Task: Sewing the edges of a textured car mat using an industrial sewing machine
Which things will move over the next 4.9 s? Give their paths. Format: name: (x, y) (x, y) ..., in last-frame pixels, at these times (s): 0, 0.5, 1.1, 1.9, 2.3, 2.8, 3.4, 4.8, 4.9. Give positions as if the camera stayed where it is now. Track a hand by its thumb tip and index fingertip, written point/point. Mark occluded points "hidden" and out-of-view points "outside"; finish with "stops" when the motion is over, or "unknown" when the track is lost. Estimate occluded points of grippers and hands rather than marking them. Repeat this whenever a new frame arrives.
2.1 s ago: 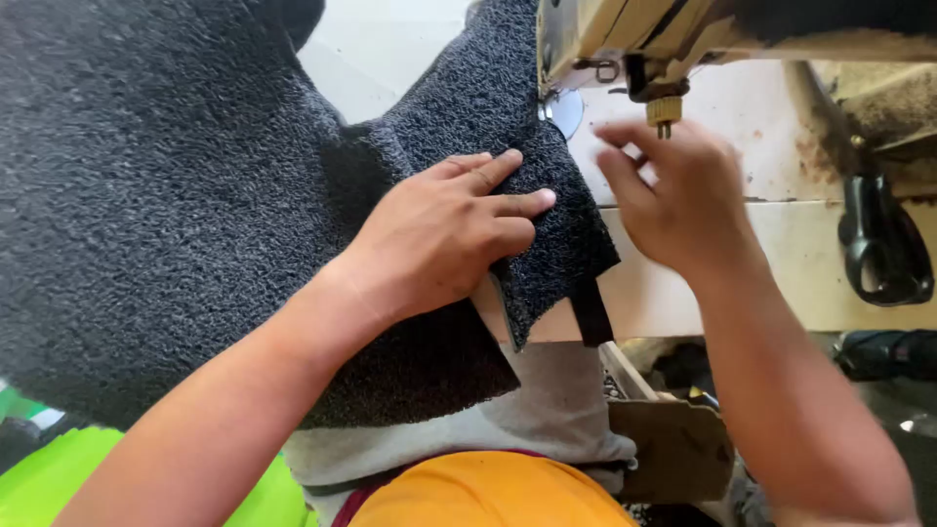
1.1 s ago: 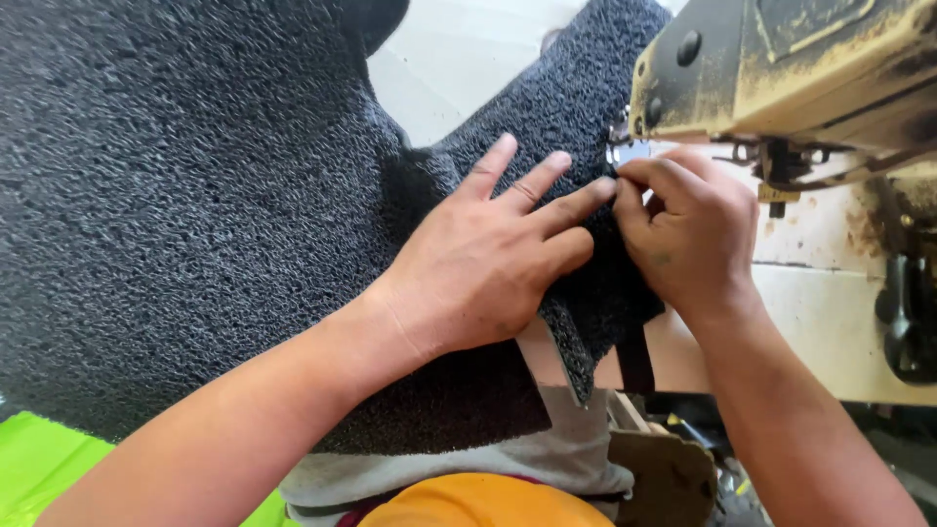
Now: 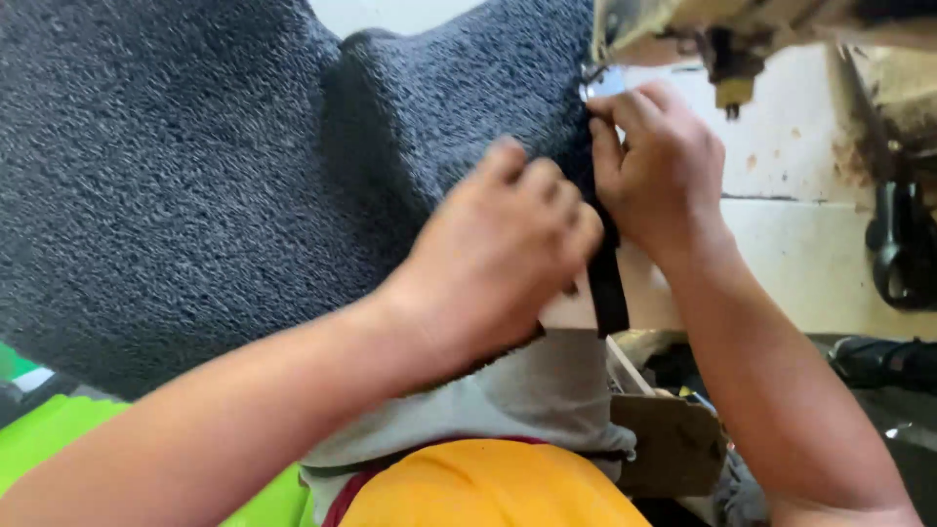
black textured car mat: (256, 183) (266, 166) (260, 172) (286, 186) (291, 184) (294, 183) (295, 183) (296, 172) (296, 171)
black binding tape: (608, 293) (593, 250) (608, 276) (625, 290) (630, 299) (632, 301) (636, 318) (640, 341) (640, 336)
left hand: (548, 258)/(574, 229) (523, 255)/(550, 156) (528, 254)/(563, 165) (557, 269)/(601, 130) (564, 273)/(612, 144) (563, 262)/(609, 155) (581, 266)/(615, 137) (583, 249)/(625, 144) (578, 246)/(615, 150)
right hand: (602, 121)/(593, 104) (594, 298)/(586, 280) (607, 119)/(622, 128) (611, 155)/(600, 117) (630, 155)/(631, 131) (623, 167)/(643, 140) (628, 194)/(616, 147) (633, 195)/(629, 170) (638, 188)/(635, 174)

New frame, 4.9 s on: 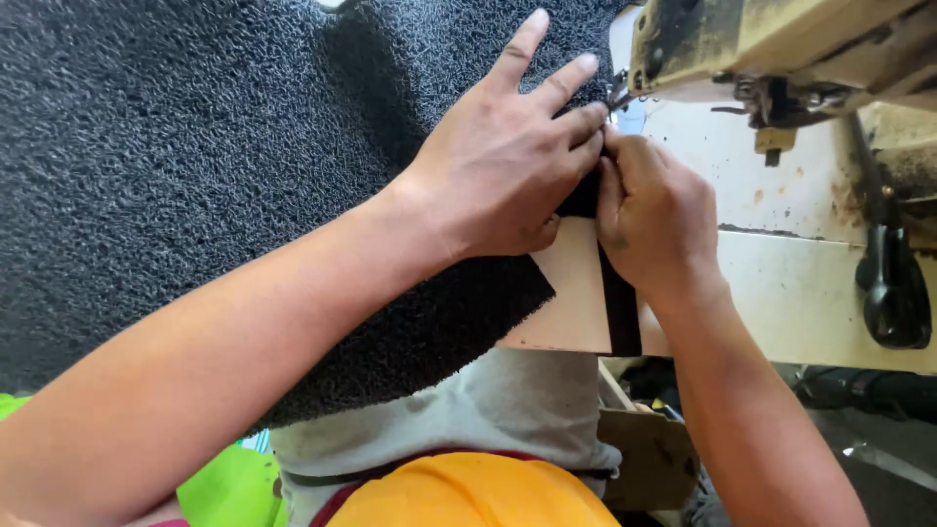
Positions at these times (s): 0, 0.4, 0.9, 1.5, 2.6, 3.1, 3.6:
black textured car mat: (263, 154) (266, 144) (273, 146) (280, 154) (290, 152) stops
black binding tape: (619, 305) (618, 314) (616, 327) (619, 338) (611, 359) (619, 367) (623, 344)
left hand: (556, 221)/(589, 126) (576, 169)/(596, 148) (585, 174)/(599, 148) (584, 173)/(596, 153) (604, 182)/(600, 180) (606, 169)/(595, 176) (608, 168)/(598, 189)
right hand: (611, 163)/(608, 149) (618, 181)/(613, 154) (604, 212)/(609, 152) (615, 202)/(614, 176) (607, 243)/(626, 178) (618, 231)/(630, 166) (631, 226)/(646, 196)

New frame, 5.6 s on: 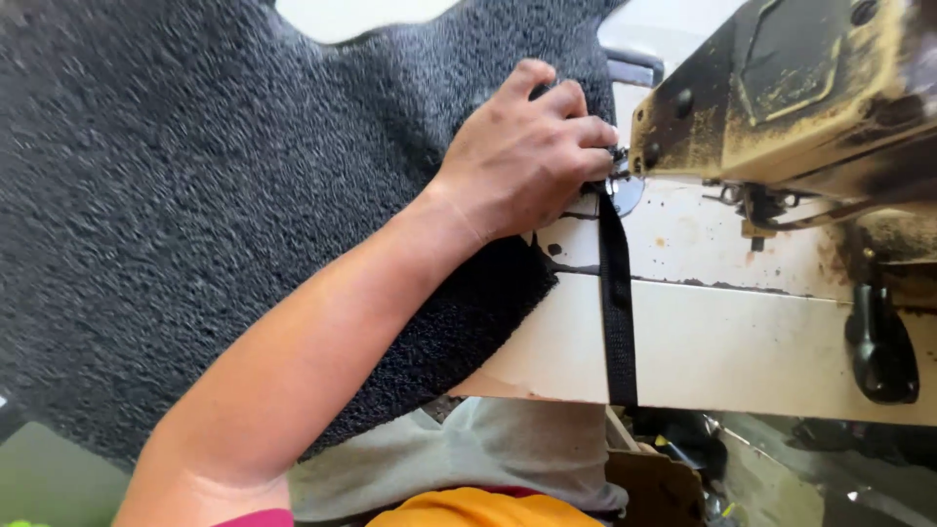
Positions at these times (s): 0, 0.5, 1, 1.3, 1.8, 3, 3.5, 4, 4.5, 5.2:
black textured car mat: (286, 205) (280, 213) (252, 215) (262, 236) (263, 431) (353, 402) (406, 409) (405, 430) (427, 432) (455, 323)
black binding tape: (618, 300) (618, 300) (618, 300) (618, 300) (618, 300) (565, 237) (608, 312) (621, 292) (647, 300) (477, 275)
left hand: (582, 164)/(584, 174) (579, 166)/(579, 178) (574, 194)/(576, 132) (318, 90)/(276, 40) (251, 336)/(189, 321) (478, 245)/(476, 241) (487, 254)/(482, 238) (489, 262)/(485, 250) (502, 283)/(506, 259) (482, 282)/(486, 237)

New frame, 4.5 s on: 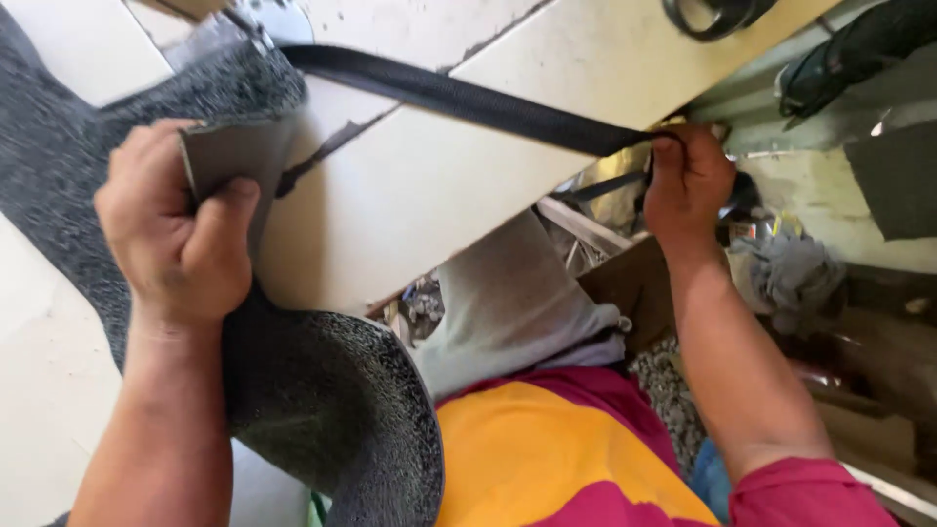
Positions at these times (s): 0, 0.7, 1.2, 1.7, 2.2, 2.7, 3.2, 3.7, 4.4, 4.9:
black textured car mat: (278, 373) (238, 261) (304, 312) (236, 419) (190, 405) (203, 384) (225, 369) (222, 365) (255, 345) (252, 336)
black binding tape: (476, 102) (360, 201) (385, 204) (445, 213) (270, 87) (376, 232) (388, 231) (381, 245) (408, 245) (412, 245)
left hand: (238, 192)/(230, 166) (236, 205)/(227, 158) (280, 208)/(263, 165) (276, 246)/(226, 168) (175, 192)/(167, 159) (323, 236)/(234, 112) (260, 138)/(201, 51) (213, 108)/(183, 51) (214, 43)/(172, 52) (203, 45)/(158, 42)
right hand: (669, 140)/(656, 141) (632, 105)/(627, 110) unknown

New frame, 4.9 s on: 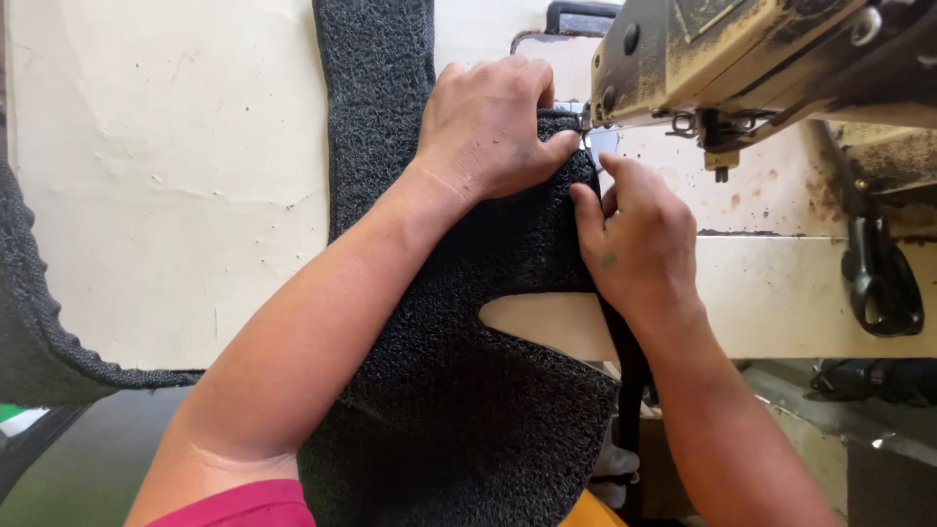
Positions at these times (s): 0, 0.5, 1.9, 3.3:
black textured car mat: (425, 337) (424, 331) (423, 311) (298, 335)
black binding tape: (627, 359) (613, 348) (625, 358) (584, 260)
left hand: (576, 137)/(541, 112) (570, 122)/(538, 110) (576, 100)/(547, 72) outside
right hand: (581, 193)/(597, 164) (583, 212)/(577, 166) (578, 188)/(579, 168) (624, 367)/(630, 354)

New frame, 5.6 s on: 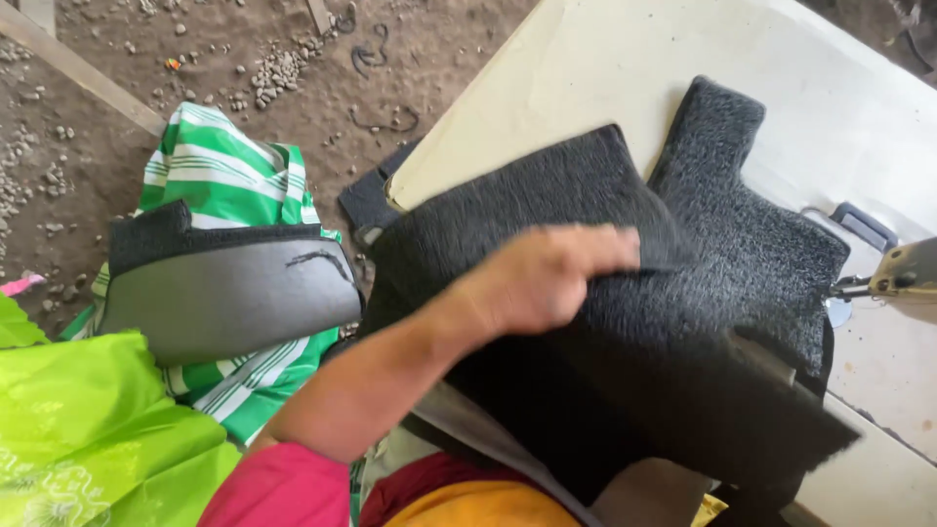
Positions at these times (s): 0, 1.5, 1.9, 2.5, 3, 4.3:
black textured car mat: (615, 322) (597, 318) (612, 326) (647, 330) (663, 240) (648, 242)
black binding tape: (826, 351) (826, 351) (826, 351) (826, 351) (829, 358) (840, 329)
left hand: (570, 258)/(626, 245) (395, 224)/(372, 211) (474, 133)/(476, 107) (811, 324)/(836, 320) (790, 342)/(813, 325) (787, 347)/(844, 314)
right hand: (709, 482)/(702, 477) (681, 471)/(694, 450) outside (815, 453)/(805, 448) (830, 338)/(838, 342) (807, 338)/(827, 318)

